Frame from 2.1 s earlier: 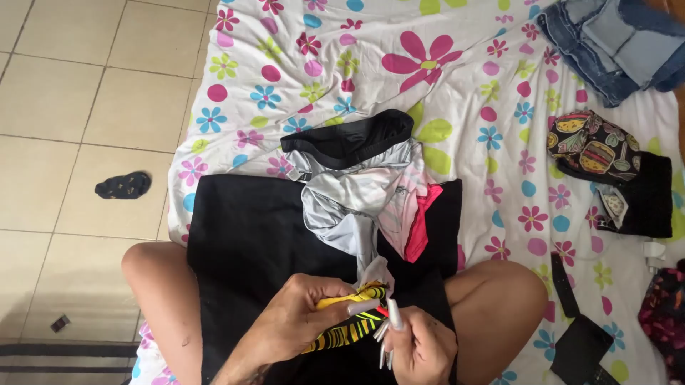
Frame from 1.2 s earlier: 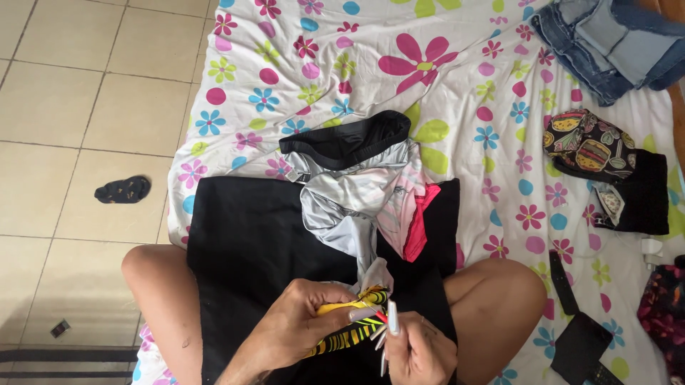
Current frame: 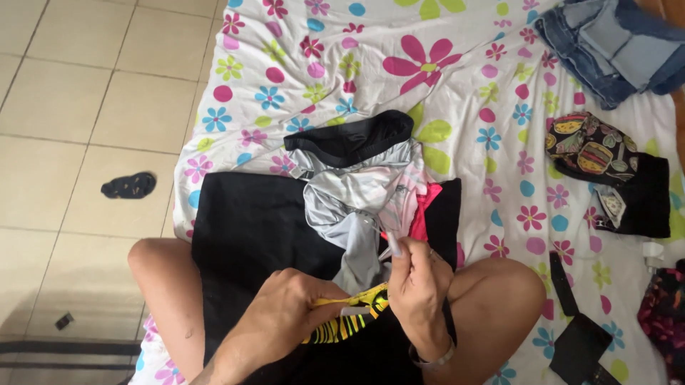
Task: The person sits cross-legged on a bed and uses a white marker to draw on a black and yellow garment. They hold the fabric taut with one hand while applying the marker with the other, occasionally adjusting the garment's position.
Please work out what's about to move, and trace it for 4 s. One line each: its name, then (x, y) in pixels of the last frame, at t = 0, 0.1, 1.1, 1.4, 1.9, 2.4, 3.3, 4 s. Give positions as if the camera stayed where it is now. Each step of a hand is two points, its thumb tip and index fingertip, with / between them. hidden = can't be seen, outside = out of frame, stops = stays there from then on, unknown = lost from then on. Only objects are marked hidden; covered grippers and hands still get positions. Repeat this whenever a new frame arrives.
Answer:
small red and white pen-like tool: (385, 236) (380, 237) (373, 209) (418, 287) (385, 320) (386, 324) (377, 321) (421, 268)
left hand: (348, 306)/(362, 307) (348, 307)/(359, 302) (366, 300)/(367, 304) (363, 308)/(363, 311) (367, 318)/(360, 326) (361, 323)/(361, 329) (375, 321)/(362, 335) (363, 320)/(370, 310)
right hand: (402, 247)/(399, 247) (396, 245)/(397, 244) (383, 212)/(384, 219) (437, 293)/(427, 289) (399, 323)/(397, 342) (399, 329)/(398, 340) (385, 328)/(389, 335) (433, 282)/(422, 278)

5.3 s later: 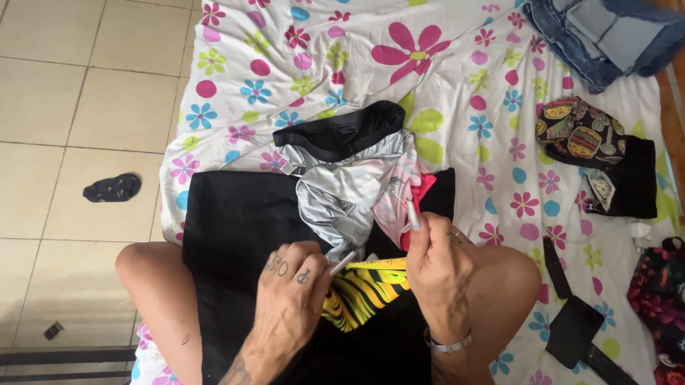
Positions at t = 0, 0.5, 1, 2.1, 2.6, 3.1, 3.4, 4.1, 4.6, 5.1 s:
black and yellow patterned garment: (362, 291) (363, 302) (367, 297) (358, 318) (361, 320) (362, 321) (360, 317) (354, 315) (354, 319) (362, 315)
small red and white pen-like tool: (408, 226) hidden hidden (414, 315) (397, 325) (392, 325) (384, 321) (438, 280) (398, 247) (392, 232)
left hand: (330, 265)/(325, 270) (361, 292)/(341, 298) (351, 291)/(349, 300) (372, 316)/(365, 328) (372, 322)/(355, 334) (362, 325)/(357, 335) (374, 317)/(368, 326) (349, 322)/(346, 325) (338, 316)/(332, 322) (370, 324)/(352, 327)
right hand: (423, 222)/(420, 226) (416, 215)/(414, 218) (402, 228)/(404, 230) (434, 320)/(415, 332) (417, 328)/(404, 331) (407, 331)/(406, 334) (394, 331)/(394, 338) (454, 291)/(429, 298) (412, 261)/(412, 254) (410, 245)/(406, 240)

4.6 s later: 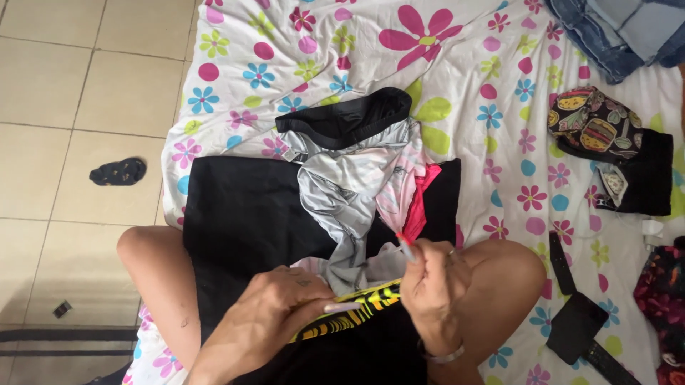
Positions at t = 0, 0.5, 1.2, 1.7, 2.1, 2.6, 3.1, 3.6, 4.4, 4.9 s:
black and yellow patterned garment: (353, 309) (362, 305) (359, 306) (362, 311) (364, 312) (365, 313) (369, 308) (372, 311) (367, 306) (361, 312)
small red and white pen-like tool: (401, 237) (395, 222) (407, 320) (391, 327) (395, 331) (393, 329) (390, 329) (422, 268) (386, 241) (374, 229)
left hand: (337, 305)/(331, 311) (370, 315)/(352, 316) (358, 311)/(349, 326) (367, 321)/(330, 328) (365, 330)/(339, 337) (368, 329)/(327, 333) (368, 324)/(341, 334) (354, 341)/(354, 348) (368, 322)/(351, 311) (360, 317)/(340, 331)
right hand: (414, 253)/(415, 245) (413, 236)/(409, 231) (428, 340)/(413, 324) (409, 334)/(402, 328) (414, 328)/(404, 338) (411, 330)/(408, 337) (402, 327)/(398, 333) (432, 282)/(427, 271) (401, 258)/(400, 253) (388, 236)/(381, 237)

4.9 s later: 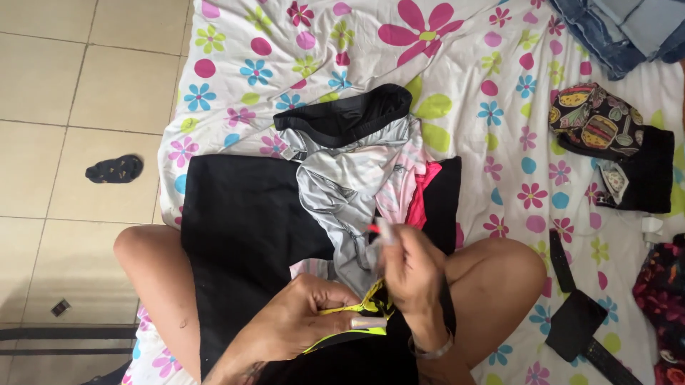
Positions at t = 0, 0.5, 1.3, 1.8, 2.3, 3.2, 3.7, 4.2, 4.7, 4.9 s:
black and yellow patterned garment: (362, 312) (366, 304) (366, 313) (354, 333) (358, 328) (367, 308) (362, 307) (362, 284) (370, 288) (374, 294)
small red and white pen-like tool: (375, 228) (392, 323) (392, 334) (377, 327) (424, 259) (399, 226) (401, 224) (388, 216) hidden hidden
left hand: (361, 317)/(341, 332) (365, 315)/(319, 320) (362, 329)/(355, 341) (358, 349)/(359, 348) (349, 341)/(335, 347) (351, 298)/(349, 301) (336, 292)/(344, 273) (360, 276)/(340, 285) (349, 287)/(336, 287) (352, 281)/(346, 288)
right hand: (389, 236)/(381, 236) (410, 330)/(407, 327) (410, 345)/(405, 344) (388, 319)/(373, 332) (444, 264)/(424, 267) (415, 236)/(408, 233) (418, 242)/(419, 228) (403, 231)/(405, 219) (410, 233)/(411, 225) (409, 238)/(407, 231)

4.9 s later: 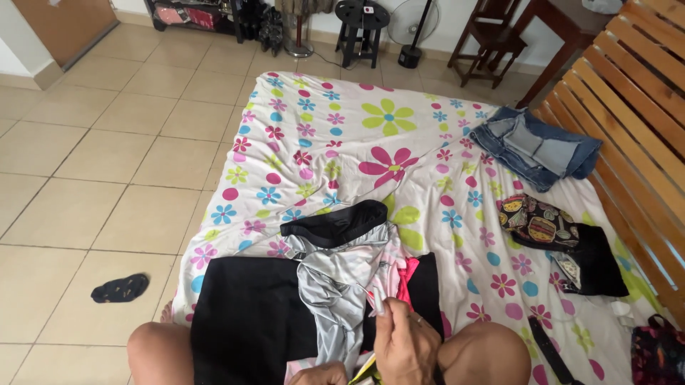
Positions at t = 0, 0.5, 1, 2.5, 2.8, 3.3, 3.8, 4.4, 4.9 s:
black and yellow patterned garment: (364, 373) outside outside (354, 370) stops
small red and white pen-like tool: hidden hidden (376, 290) (385, 374) (386, 378) (377, 371) (385, 383) (382, 384) (370, 367)
left hand: (345, 370)/(339, 379) outside (357, 382)/outside (362, 362)/(368, 363) (367, 364)/(368, 369) (372, 363)/(369, 365) (364, 366)/(360, 377) (370, 370)/(368, 375) (364, 371)/(362, 375)
right hand: (386, 306)/(385, 303) (394, 303)/(393, 306) (388, 292)/(384, 311) (398, 378)/outside outside (389, 375)/(384, 384) outside outside (375, 372)/(374, 383)

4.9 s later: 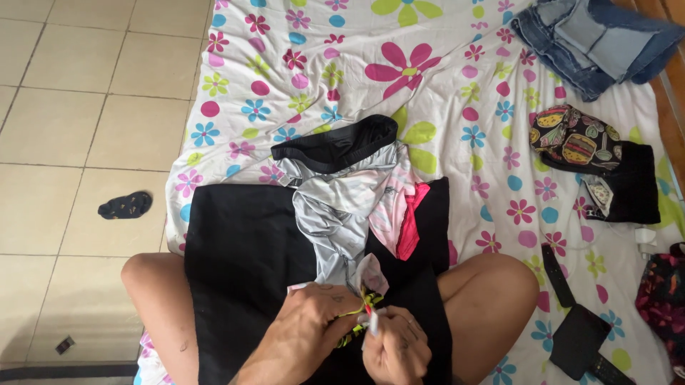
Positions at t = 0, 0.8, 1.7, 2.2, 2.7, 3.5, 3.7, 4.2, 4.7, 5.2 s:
black and yellow patterned garment: (356, 319) (347, 315) (320, 315) (347, 309) (342, 327) (351, 329) (351, 331) (350, 333) stops
small red and white pen-like tool: (369, 310) (396, 240) (386, 230) (380, 224) (372, 222) (386, 330) (386, 332) (385, 333) (383, 334) (376, 330)
left hand: (363, 316)/(360, 319) (334, 298)/(337, 307) (308, 279)/(308, 296) (358, 313)/(335, 305) (351, 310)/(348, 320) (347, 321)/(366, 312) (348, 322)/(367, 314) (344, 323)/(362, 315) (345, 325)/(362, 319) (347, 331)/(365, 323)
right hand: (374, 317)/(374, 325) (409, 253)/(405, 251) (370, 245)/(367, 253) (393, 242)/(394, 235) (386, 231)/(385, 232) (402, 334)/(397, 341) (401, 340)/(396, 350) (399, 345)/(393, 348) (397, 341)/(391, 343) (388, 339)/(388, 348)

